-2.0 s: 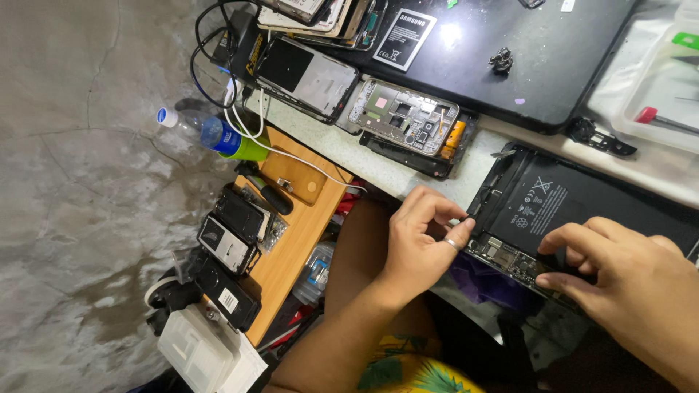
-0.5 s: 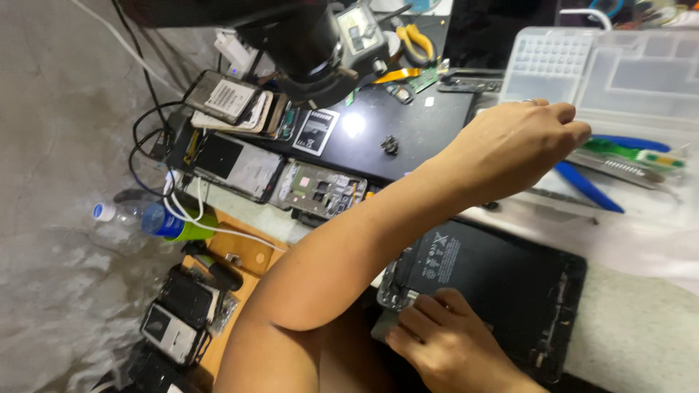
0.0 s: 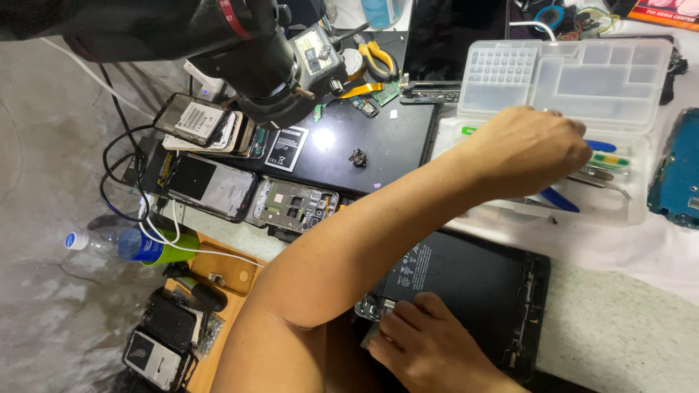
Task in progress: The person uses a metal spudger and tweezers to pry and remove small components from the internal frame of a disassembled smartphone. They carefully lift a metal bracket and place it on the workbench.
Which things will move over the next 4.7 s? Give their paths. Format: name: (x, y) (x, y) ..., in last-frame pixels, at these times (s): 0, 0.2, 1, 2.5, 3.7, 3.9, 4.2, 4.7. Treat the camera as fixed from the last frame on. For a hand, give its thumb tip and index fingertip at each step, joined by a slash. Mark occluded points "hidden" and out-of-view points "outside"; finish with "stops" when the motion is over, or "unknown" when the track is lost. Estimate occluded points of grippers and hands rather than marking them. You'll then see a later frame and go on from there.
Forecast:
curved metal tweezers: (595, 181) (541, 204) (365, 278) (357, 329) (364, 335) (363, 333) (351, 325) (352, 303)
left hand: (569, 155)/(556, 161) (578, 165)/(560, 167) (348, 290)/(355, 274) (337, 334)/(343, 324) (342, 348)/(348, 335) (346, 343)/(349, 329) (331, 338)/(346, 317) (323, 322)/(344, 299)
right hand: (385, 352)/(378, 346) (386, 352)/(381, 340) (436, 316)/(440, 290) stops

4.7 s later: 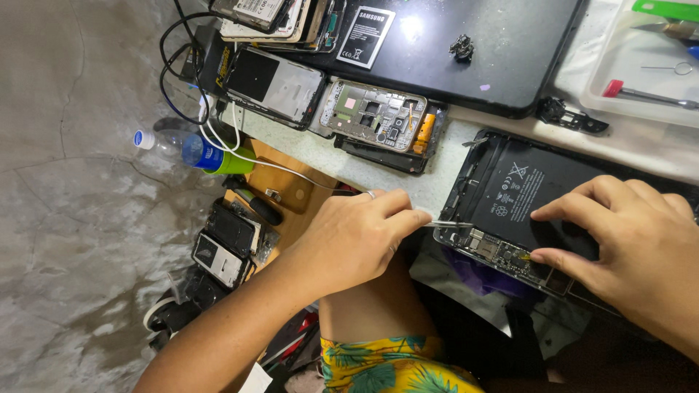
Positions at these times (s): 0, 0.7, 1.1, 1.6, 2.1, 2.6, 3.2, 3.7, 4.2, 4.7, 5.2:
curved metal tweezers: (435, 224) (444, 216) (452, 218) (438, 225) (440, 240) (453, 267) (478, 267) (487, 262) (489, 259) (488, 253) (473, 239)
left hand: (395, 241)/(424, 218) (405, 225)/(434, 207) (418, 226)/(443, 209) (404, 237)/(429, 215) (421, 257)/(429, 232) (426, 279)/(435, 259) (452, 280)/(458, 273) (462, 279)/(461, 273) (465, 269)/(458, 274) (467, 255)/(455, 265) (437, 252)/(458, 240)
right hand: (530, 255)/(544, 217) (531, 256)/(549, 217) (538, 259)/(549, 218) (578, 234)/(563, 207) (602, 202)/(605, 181) (584, 207)/(590, 171) (584, 208)/(591, 172) (584, 207)/(593, 172) (585, 211)/(596, 171) (581, 215)/(594, 175) (590, 231)/(594, 194)

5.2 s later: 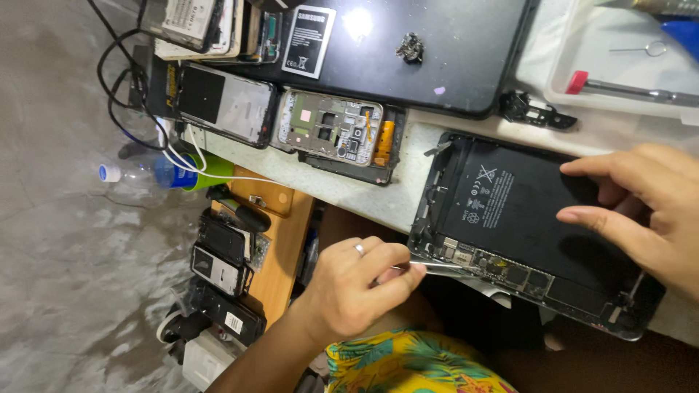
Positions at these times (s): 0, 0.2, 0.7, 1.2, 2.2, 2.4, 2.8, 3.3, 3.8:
curved metal tweezers: (435, 266) (422, 265) (491, 231) outside outside outside hidden hidden hidden
precision screwdriver with red cap: (642, 93) (642, 93) (642, 93) (642, 93) outside outside (393, 246) (420, 281) (435, 280)
left hand: (402, 278)/(420, 267) (389, 280)/(407, 265) (425, 242)/(456, 224) outside (662, 40)/outside (687, 41)/outside (401, 246)/(412, 237) (402, 324)/(418, 291) (418, 327)/(432, 292)
right hand: (567, 219)/(569, 175) (565, 217)/(571, 176) (558, 209)/(569, 173) (447, 272)/(489, 283) (482, 272)/(479, 226) (485, 272)/(476, 222) (486, 280)/(468, 215) (482, 282)/(470, 218) (481, 283)/(472, 220)

